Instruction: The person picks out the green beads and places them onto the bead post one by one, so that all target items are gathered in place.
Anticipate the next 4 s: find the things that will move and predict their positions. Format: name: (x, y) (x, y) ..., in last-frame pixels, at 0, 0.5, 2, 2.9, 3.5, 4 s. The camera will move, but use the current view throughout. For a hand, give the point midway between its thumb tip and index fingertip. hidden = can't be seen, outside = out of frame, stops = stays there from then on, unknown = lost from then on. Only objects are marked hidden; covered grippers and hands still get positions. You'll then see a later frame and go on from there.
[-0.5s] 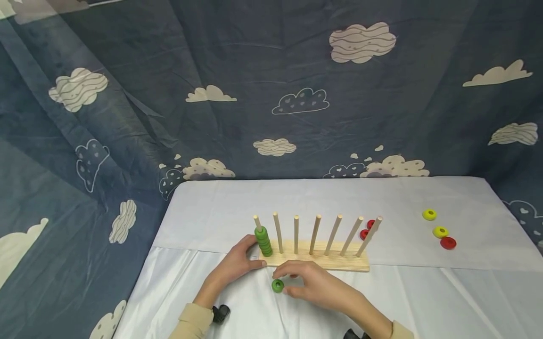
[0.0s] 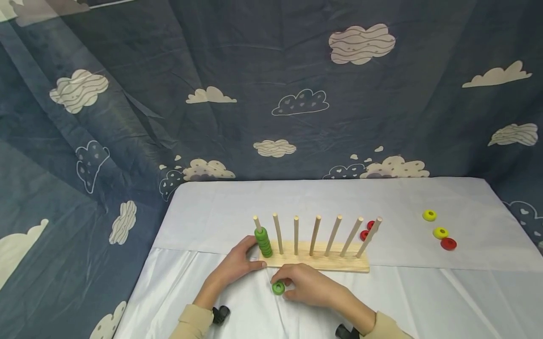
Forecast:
green wooden ring bead: (278, 287) (280, 286) (260, 219) (255, 217) (258, 229) (258, 229)
right hand: (284, 289) (286, 287) (269, 223) (263, 220) (265, 218) (270, 227)

